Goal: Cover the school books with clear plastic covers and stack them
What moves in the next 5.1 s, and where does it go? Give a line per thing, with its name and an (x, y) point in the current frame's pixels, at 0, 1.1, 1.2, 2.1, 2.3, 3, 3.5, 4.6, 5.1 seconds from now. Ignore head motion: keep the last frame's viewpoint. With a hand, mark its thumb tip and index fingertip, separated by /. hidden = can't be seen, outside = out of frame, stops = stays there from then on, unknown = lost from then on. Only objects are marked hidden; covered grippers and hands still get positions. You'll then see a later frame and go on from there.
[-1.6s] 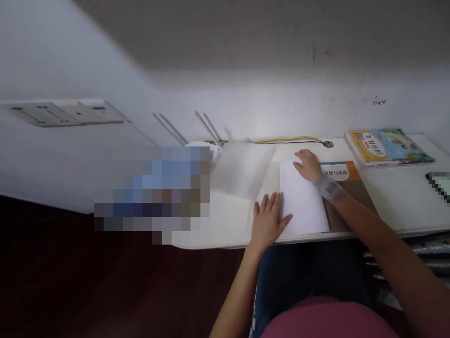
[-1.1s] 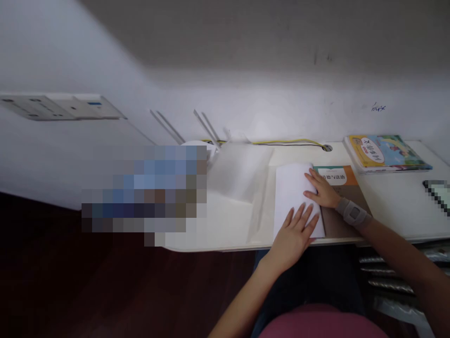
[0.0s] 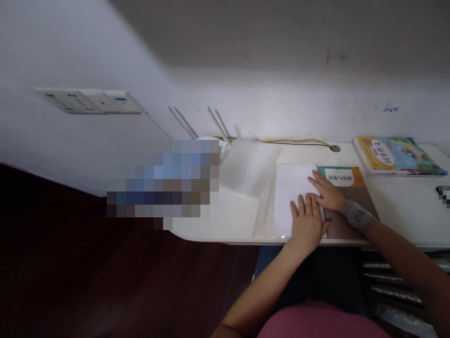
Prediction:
clear plastic book cover: (314, 202) (314, 202) (314, 202) (309, 203) (309, 203) (332, 194) (326, 191) (321, 197) (319, 193)
left hand: (328, 222)/(315, 199) (326, 231)/(327, 210) (322, 229)/(324, 209) (252, 208)/(252, 212) (248, 205)/(245, 210) (316, 185)/(304, 165) (294, 175)/(290, 180) (308, 196)/(302, 179) (289, 167)/(282, 160)
right hand: (310, 194)/(308, 178) (312, 180)/(310, 167) (311, 180)/(310, 168) (294, 206)/(299, 185) (289, 246)/(293, 213) (341, 214)/(333, 202) unknown

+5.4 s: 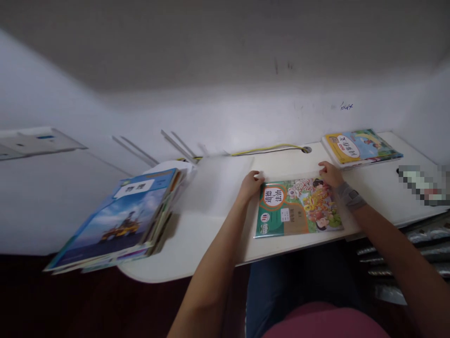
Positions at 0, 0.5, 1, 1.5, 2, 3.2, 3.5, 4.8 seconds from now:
left hand: (262, 178)/(259, 174) (261, 179)/(262, 170) (299, 186)/(284, 178) (280, 189)/(274, 180) (287, 189)/(282, 179) (266, 182)/(265, 176) (264, 183)/(263, 181) (265, 182)/(261, 183)
right hand: (322, 171)/(319, 166) (315, 167)/(309, 163) (312, 169)/(308, 162) (296, 191)/(293, 180) (287, 186)/(284, 181) (302, 181)/(300, 173) (320, 174)/(314, 175) (314, 181)/(313, 180)

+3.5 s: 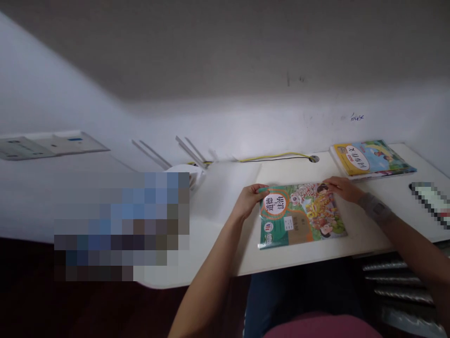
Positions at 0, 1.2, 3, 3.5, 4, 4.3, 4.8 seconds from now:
green illustrated textbook: (301, 213) (302, 213) (369, 154) (365, 153) (368, 153) (368, 158) (368, 158)
clear plastic book cover: (301, 213) (302, 213) (369, 154) (365, 153) (368, 153) (368, 158) (368, 158)
left hand: (271, 193)/(269, 190) (272, 191)/(267, 191) (342, 153)/(342, 154) (345, 151)/(342, 152) (346, 150)/(344, 148) (294, 186)/(300, 183) (233, 209)/(234, 212)
right hand: (327, 186)/(322, 186) (322, 192)/(320, 191) (324, 189)/(320, 186) (324, 191)/(318, 185) (324, 188)/(320, 189) (324, 189)/(321, 191) (323, 193)/(321, 195)

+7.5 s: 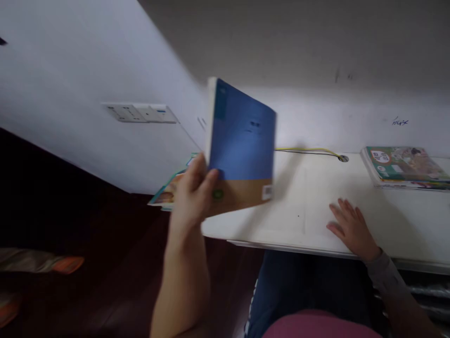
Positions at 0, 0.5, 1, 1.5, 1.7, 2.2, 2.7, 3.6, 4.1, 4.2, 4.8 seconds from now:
blue physics textbook: hidden (298, 195) (299, 199) (288, 197) (285, 198) (285, 198) (287, 194) (300, 196) stops
right hand: (329, 226)/(329, 208) (338, 226)/(337, 211) (338, 226)/(337, 211) (337, 226)/(337, 211) (337, 227)/(337, 211) (337, 227)/(337, 211) (337, 226)/(338, 211) (348, 220)/(347, 208) (348, 219)/(347, 207) (349, 219)/(347, 207) (353, 220)/(352, 202)

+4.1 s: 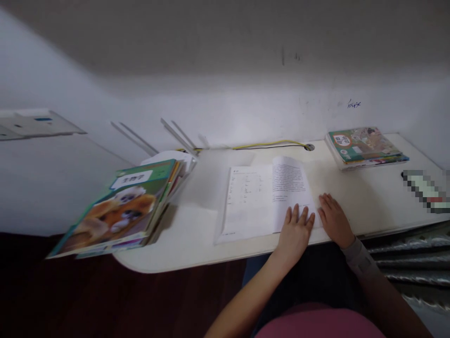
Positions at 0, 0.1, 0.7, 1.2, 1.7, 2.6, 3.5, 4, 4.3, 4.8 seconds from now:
clear plastic book cover: (268, 202) (268, 202) (268, 202) (268, 202) (268, 202) (268, 202) (268, 202) (268, 202) (264, 207) (264, 211)
blue physics textbook: (272, 197) (273, 197) (273, 197) (274, 199) (276, 200) (279, 201) (281, 200) (277, 202) stops
left hand: (307, 226)/(313, 214) (308, 226)/(314, 214) (311, 225)/(315, 215) (313, 229)/(317, 217) (312, 226)/(317, 208) (298, 221)/(295, 202) (244, 199)/(240, 185) (213, 203)/(215, 207) (212, 204)/(214, 208) (218, 208)/(218, 196)
right hand: (320, 210)/(318, 198) (321, 209)/(318, 197) (324, 209)/(321, 193) (317, 212)/(315, 200) (324, 210)/(319, 198) (319, 212)/(320, 194) (315, 211)/(314, 197) (275, 205)/(273, 195) (279, 205)/(276, 195) (279, 207)/(274, 196)

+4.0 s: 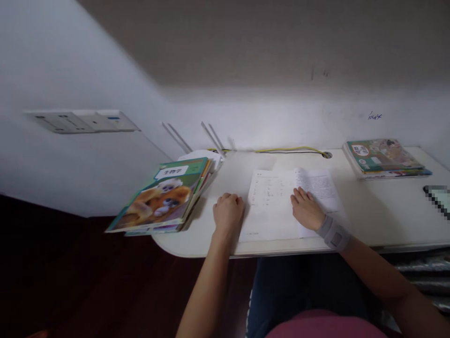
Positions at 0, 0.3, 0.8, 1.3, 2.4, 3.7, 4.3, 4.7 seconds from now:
clear plastic book cover: (287, 206) (287, 206) (289, 208) (295, 207) (297, 206) stops
left hand: (239, 198)/(239, 202) (237, 199)/(237, 203) (245, 202)/(244, 192) (259, 210)/(253, 197) stops
right hand: (294, 206)/(291, 196) (298, 206)/(294, 197) (298, 208)/(292, 197) (299, 213)/(298, 198) (314, 216)/(315, 203) (309, 220)/(306, 192) (311, 218)/(311, 190) (302, 217)/(300, 195)

